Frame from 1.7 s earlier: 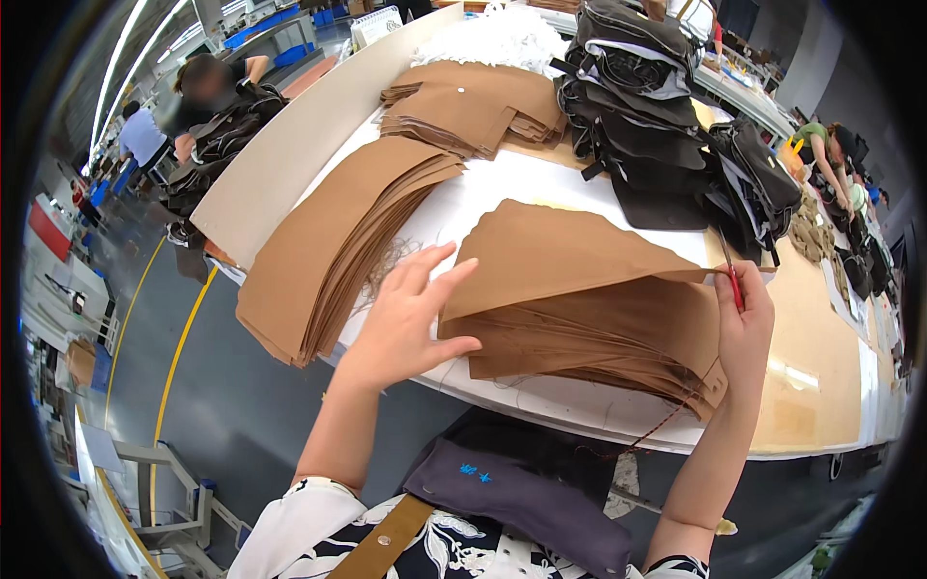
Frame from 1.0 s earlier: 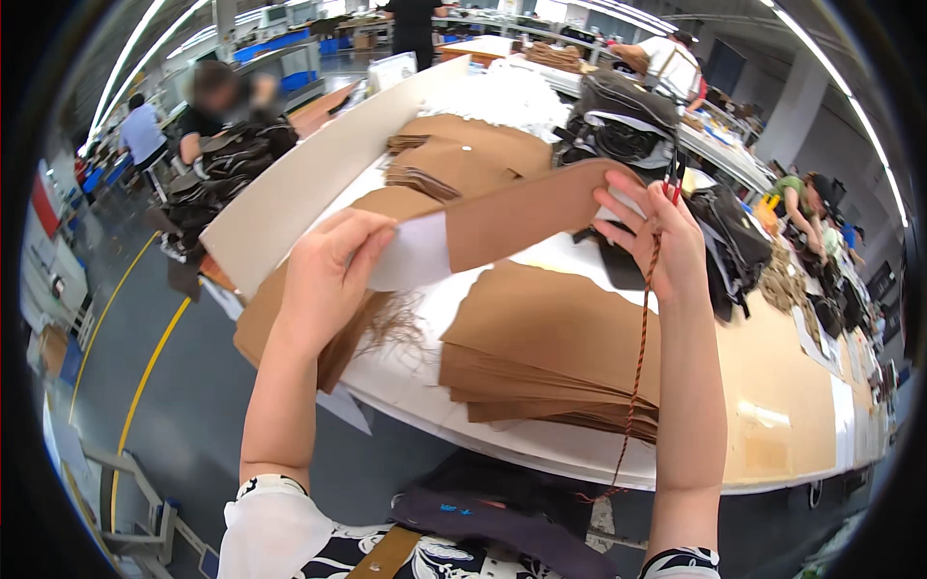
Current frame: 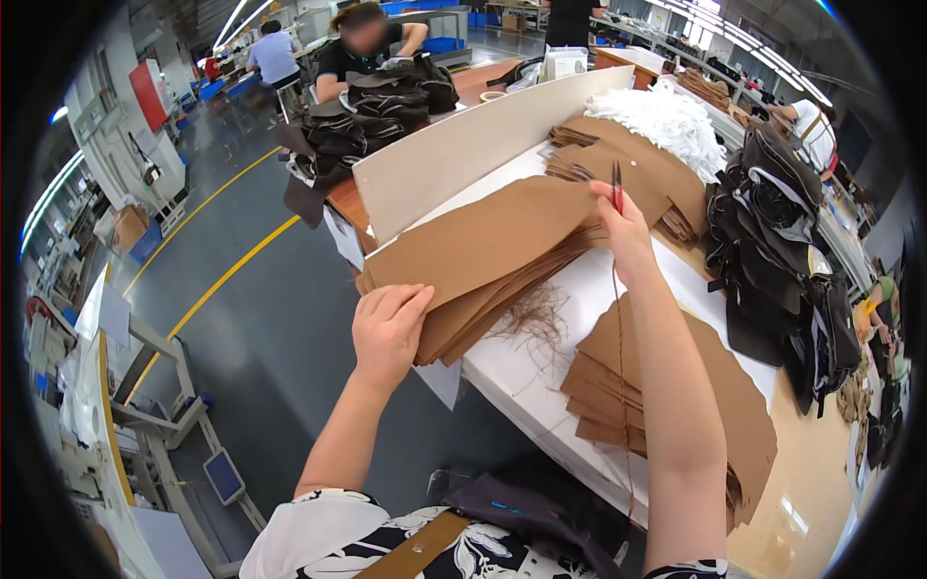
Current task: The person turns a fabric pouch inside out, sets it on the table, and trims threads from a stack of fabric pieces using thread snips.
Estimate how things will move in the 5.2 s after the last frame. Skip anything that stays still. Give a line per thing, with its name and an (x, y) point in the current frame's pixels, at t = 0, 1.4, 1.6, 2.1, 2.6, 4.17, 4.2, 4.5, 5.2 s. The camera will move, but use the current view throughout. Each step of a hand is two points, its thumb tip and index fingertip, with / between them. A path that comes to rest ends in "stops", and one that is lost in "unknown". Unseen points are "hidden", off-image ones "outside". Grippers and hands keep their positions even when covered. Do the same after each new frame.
red thread snips: (617, 190) (828, 389) (768, 428) (702, 432) (694, 449) (637, 426) (637, 426) (634, 425) (676, 410)
brown fabric piece: (702, 384) (702, 384) (702, 384) (702, 384) (724, 369) (702, 370) (702, 371) (700, 369) (714, 359)
left hand: (421, 309)/(428, 293) (391, 329)/(388, 332) (543, 317)/(524, 321) (619, 381)/(633, 367) (614, 386)/(621, 383) (604, 413)/(610, 410) (604, 413)/(611, 410) (602, 413)/(607, 409) (618, 377)/(621, 376)
right hand: (597, 196)/(589, 186) (818, 383)/(810, 355) (767, 439)/(752, 412) (693, 439)/(712, 424) (692, 454)/(707, 434) (636, 446)/(652, 426) (635, 447)/(651, 426) (635, 445)/(649, 425) (672, 419)/(687, 417)

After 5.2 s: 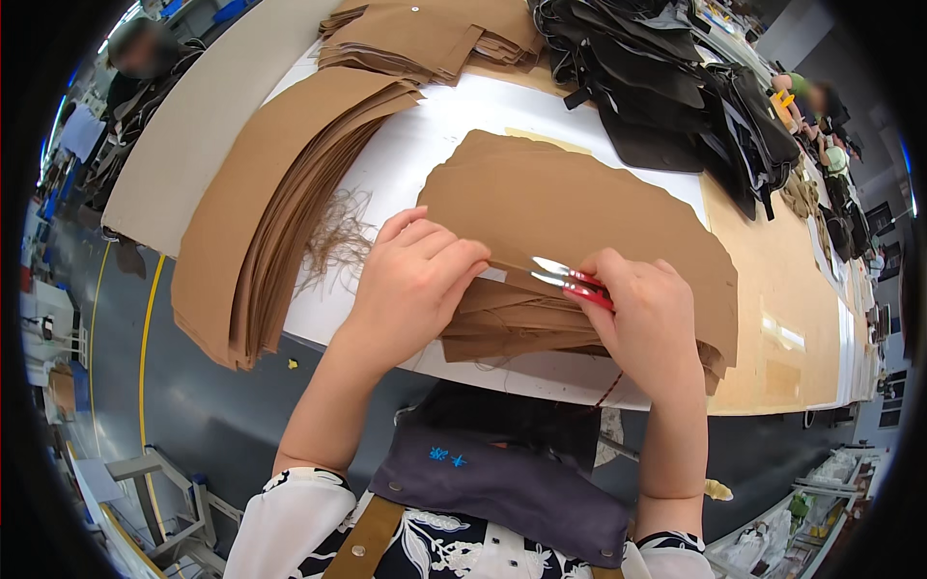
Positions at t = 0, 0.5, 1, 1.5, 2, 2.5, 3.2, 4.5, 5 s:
red thread snips: (574, 281) (551, 277) (545, 275) (539, 276) (727, 325) (718, 345) (690, 356) (715, 339) (713, 335)
brown fabric piece: (572, 214) (571, 205) (572, 205) (572, 207) (616, 249) (672, 258) (686, 259) (678, 272) (691, 262)
left hand: (472, 268)/(475, 265) (487, 274)/(486, 267) (484, 270)/(481, 273) (482, 272)/(478, 275) (348, 276)/(341, 289) (648, 334)/(674, 315) (658, 325)/(664, 324) (565, 312)/(570, 286) (647, 314)/(660, 308)
right hand: (574, 295)/(593, 286) (560, 294)/(574, 275) (556, 292)/(566, 269) (553, 294)/(560, 272) (706, 338)/(722, 324) (709, 343)/(717, 331) (680, 372)/(698, 360) (704, 342)/(724, 328) (712, 337)/(723, 327)

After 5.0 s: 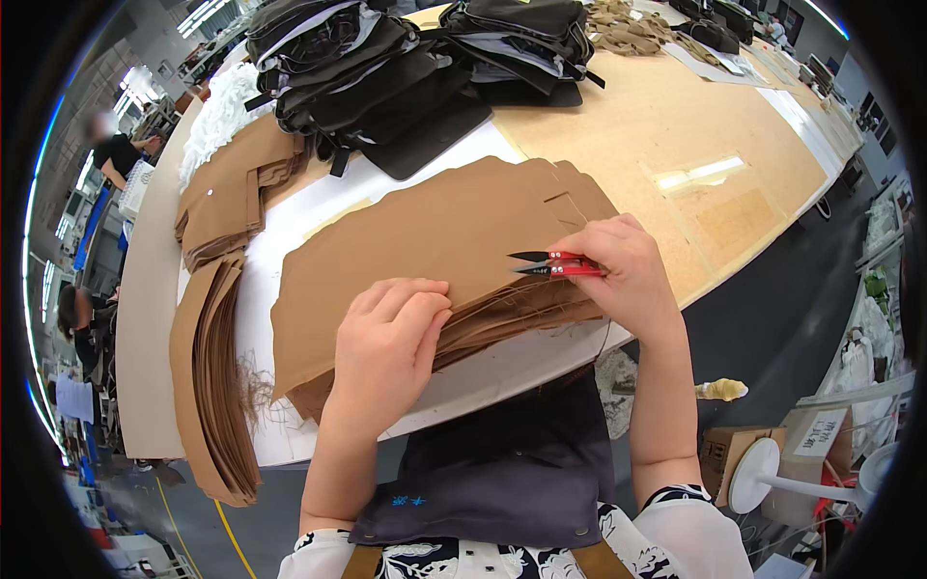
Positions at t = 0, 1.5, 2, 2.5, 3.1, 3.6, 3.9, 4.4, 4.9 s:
red thread snips: (556, 265) (529, 271) (503, 289) (501, 293) (492, 263) (457, 185) (491, 205) (584, 189) (565, 221)
brown fabric piece: (427, 243) (430, 220) (426, 222) (422, 224) (372, 276) (339, 260) (305, 284) (124, 247) (191, 407)
left hand: (438, 313)/(443, 299) (457, 254)/(457, 262) (442, 246)/(452, 270) (448, 251)/(456, 269) (238, 374)/(243, 385) (297, 419)/(305, 391) (314, 257)/(398, 230) (125, 247)/(135, 219) (181, 360)/(181, 340)
right hand: (560, 266)/(559, 250) (525, 288)/(535, 271) (500, 310)/(517, 290) (503, 308)/(518, 294) (501, 276)/(491, 258) (463, 204)/(468, 194) (479, 219)/(475, 208) (556, 205)/(542, 189) (544, 235)/(530, 226)

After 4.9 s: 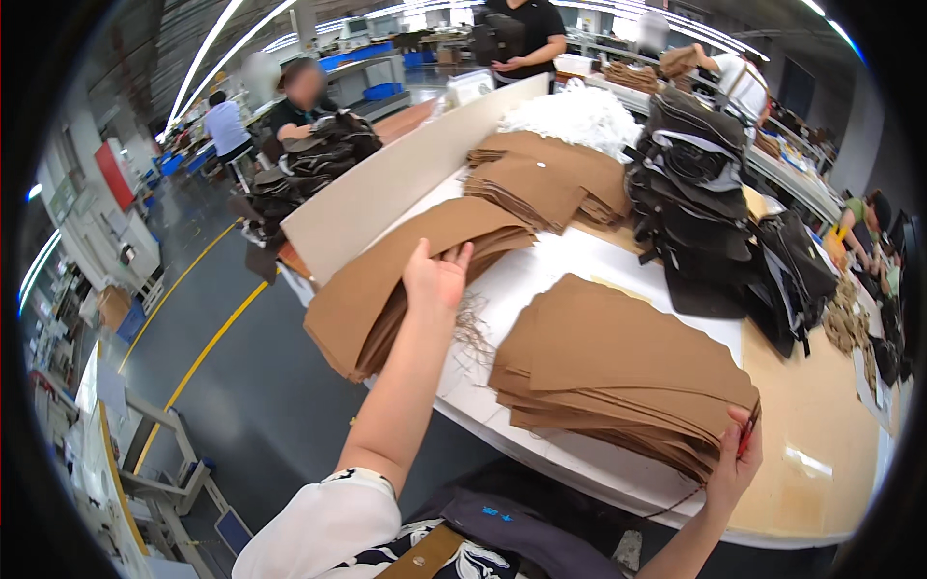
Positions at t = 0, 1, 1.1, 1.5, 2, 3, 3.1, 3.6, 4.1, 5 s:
red thread snips: (749, 430) (668, 406) (652, 398) (624, 410) (635, 409) (640, 404) (638, 401) (637, 407) (635, 408) (653, 390)
brown fabric piece: (388, 268) (440, 251) stops
brown fabric piece: (623, 345) (623, 345) (623, 345) (623, 345) (629, 352) (636, 354) stops
left hand: (424, 237)/(437, 226) (569, 399)/(571, 390) (539, 375)/(539, 369) (543, 391)/(554, 366) (547, 373)/(552, 368) (546, 374)/(550, 366) (580, 389)/(579, 374) (599, 391)/(598, 389) (601, 396)/(598, 393) (558, 396)/(578, 376)
right hand: (734, 428)/(731, 417) (663, 409)/(672, 392) (650, 410)/(661, 389) (620, 424)/(633, 399) (630, 424)/(645, 401) (637, 418)/(651, 399) (635, 415)/(649, 396) (636, 421)/(650, 402) (636, 419)/(644, 407) (663, 404)/(665, 383)

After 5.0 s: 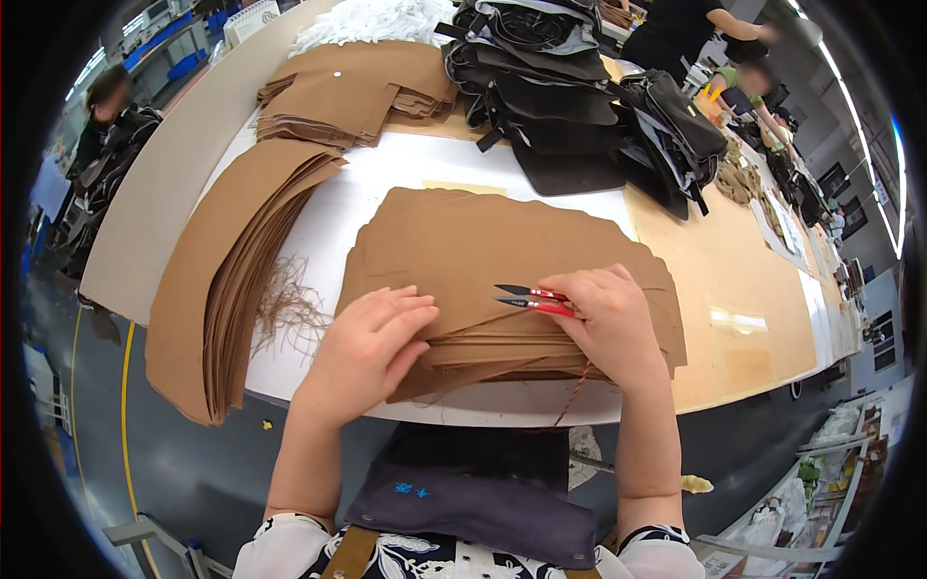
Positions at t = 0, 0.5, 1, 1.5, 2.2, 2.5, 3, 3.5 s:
red thread snips: (536, 298) (547, 271) (545, 259) (518, 273) (508, 278) (503, 280) (557, 278) (579, 280)
brown fabric piece: (500, 258) (494, 235) (498, 230) (501, 229) (499, 228) (499, 230) (511, 232) (508, 236)
left hand: (420, 347)/(433, 318) (394, 271)/(399, 266) (394, 261)/(397, 252) (456, 286)/(449, 280) (448, 286)/(444, 284) (447, 285)/(443, 285) (441, 292)/(440, 281) (399, 321)/(399, 310)
right hand: (554, 311)/(548, 287) (555, 282)/(565, 271) (553, 272)/(561, 268) (523, 290)/(535, 272) (517, 294)/(530, 278) (517, 295)/(526, 276) (557, 296)/(570, 277) (581, 301)/(589, 285)

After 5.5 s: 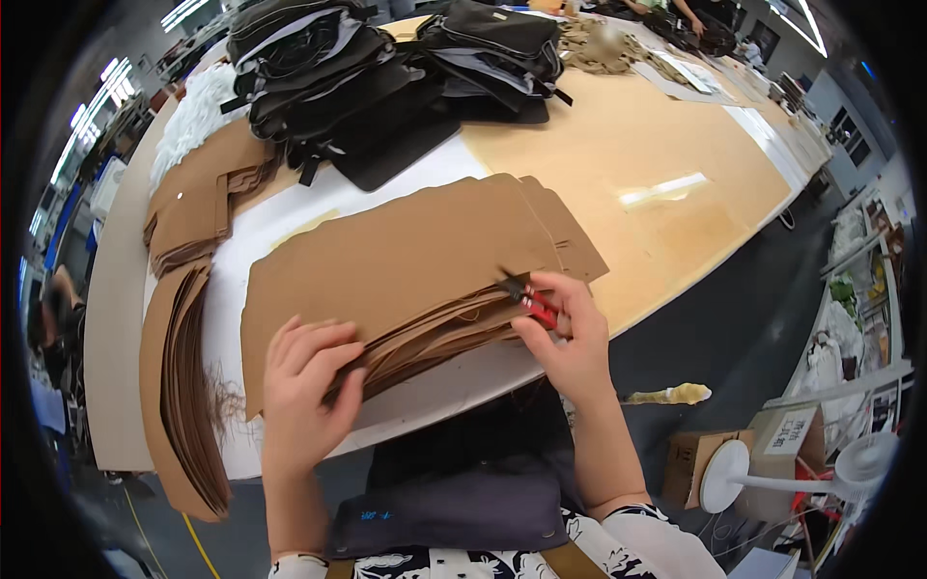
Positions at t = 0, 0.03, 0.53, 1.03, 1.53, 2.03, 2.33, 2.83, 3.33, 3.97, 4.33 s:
red thread snips: (532, 300) (525, 308) (493, 317) (484, 317) (484, 328) (483, 327) (483, 325) (492, 318) (528, 261) (511, 200) (536, 210)
brown fabric piece: (406, 263) (403, 261) (395, 261) (410, 250) (390, 251) (387, 253) (388, 252) (387, 268) (398, 270) (360, 266) (361, 242)
left hand: (352, 365)/(349, 351) (363, 360)/(361, 346) (416, 316)/(415, 300) (436, 314)/(432, 295) (428, 281)/(427, 287) (430, 290)/(431, 293) (433, 291)/(429, 296) (390, 319)/(386, 323) (315, 343)/(306, 326) (433, 298)/(435, 274) (383, 279)/(389, 256)
right hand: (524, 304)/(530, 280) (520, 317)/(526, 292) (496, 338)/(505, 309) (485, 340)/(499, 307) (483, 348)/(495, 321) (481, 339)/(492, 322) (482, 338)/(492, 322) (493, 335)/(502, 315) (528, 277)/(536, 255) (495, 213)/(498, 218) (507, 216)/(512, 225)

